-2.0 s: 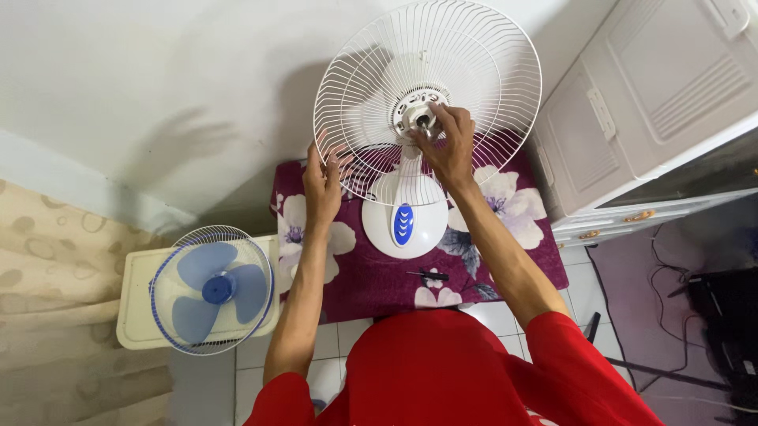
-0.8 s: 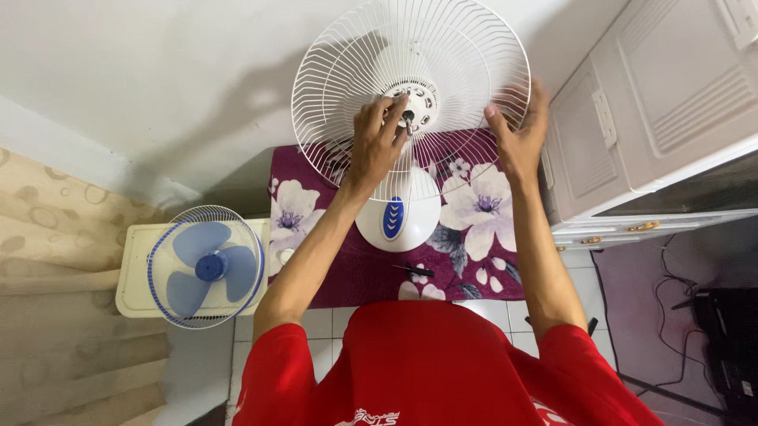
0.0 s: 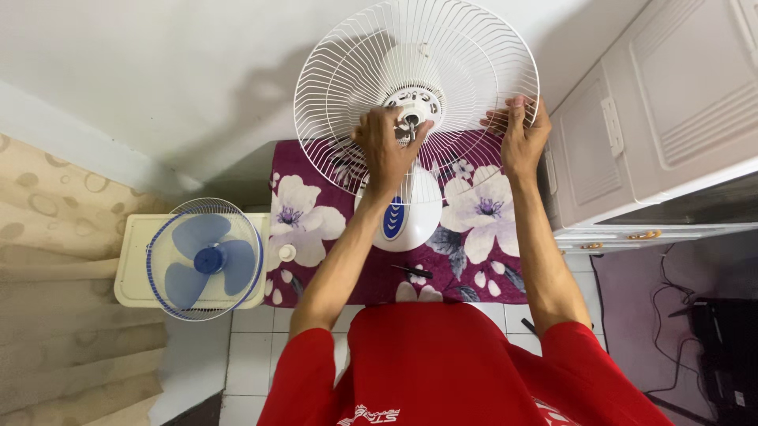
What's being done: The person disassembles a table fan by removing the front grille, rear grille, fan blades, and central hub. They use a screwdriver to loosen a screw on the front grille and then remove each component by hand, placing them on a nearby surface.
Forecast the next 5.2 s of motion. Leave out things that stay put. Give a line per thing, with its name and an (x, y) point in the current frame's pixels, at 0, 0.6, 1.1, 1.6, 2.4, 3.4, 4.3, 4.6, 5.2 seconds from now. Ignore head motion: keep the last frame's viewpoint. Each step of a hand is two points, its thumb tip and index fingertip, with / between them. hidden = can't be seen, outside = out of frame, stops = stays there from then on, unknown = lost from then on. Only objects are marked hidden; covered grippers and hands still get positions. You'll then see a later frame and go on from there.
left hand: (432, 129)/(402, 111) (413, 134)/(414, 101) (414, 129)/(404, 107) (414, 131)/(414, 100) (432, 134)/(407, 103) (416, 136)/(399, 110) (420, 144)/(394, 120) (420, 144)/(397, 120) (419, 137)/(401, 112)
right hand: (518, 97)/(506, 103) (487, 121)/(512, 106) (429, 160)/(433, 143) (433, 150)/(441, 137) (526, 91)/(521, 89) (488, 123)/(505, 110) stops

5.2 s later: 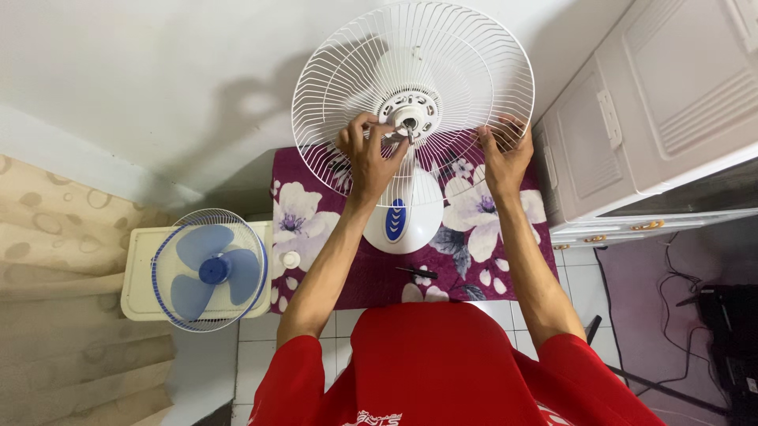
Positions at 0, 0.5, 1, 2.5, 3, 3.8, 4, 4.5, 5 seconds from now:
white plastic ring lock nut: (409, 121) (407, 121) (409, 121) (410, 123) (409, 123) (404, 145) (407, 140) (412, 129) (417, 144)
left hand: (413, 142)/(394, 118) (412, 138)/(397, 112) (414, 146)/(392, 119) (413, 141)/(402, 114) (426, 142)/(404, 107) (413, 164)/(392, 136) (408, 167)/(384, 139) (425, 144)/(394, 113) (421, 150)/(399, 118)
right hand: (482, 126)/(498, 116) (481, 127)/(497, 117) (483, 128)/(499, 119) (484, 129)/(498, 121) (483, 129)/(499, 120) (486, 144)/(516, 126) (490, 158)/(529, 140) (465, 172)/(485, 154) (468, 178)/(485, 163)

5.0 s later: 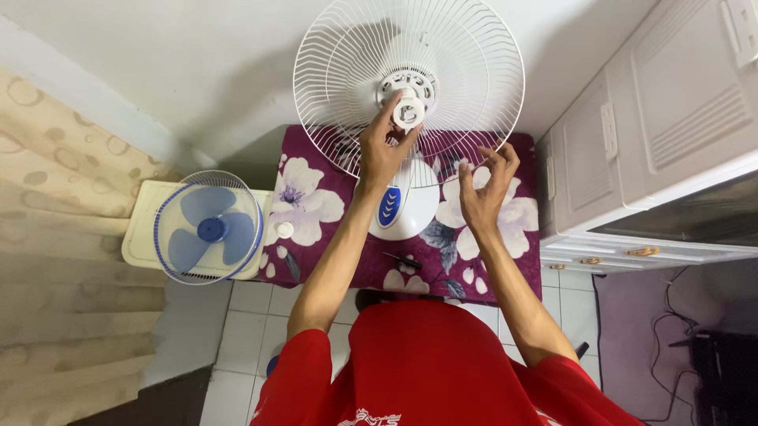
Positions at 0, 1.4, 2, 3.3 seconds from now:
white plastic ring lock nut: (409, 114) (244, 285) (243, 258) (226, 277)
left hand: (419, 129)/(399, 93) (276, 293)/(266, 272) (270, 268)/(261, 254) (313, 200)/(309, 182)
right hand: (463, 162)/(481, 149) (282, 282)/(285, 273) (272, 267)/(274, 255) (380, 222)/(384, 212)

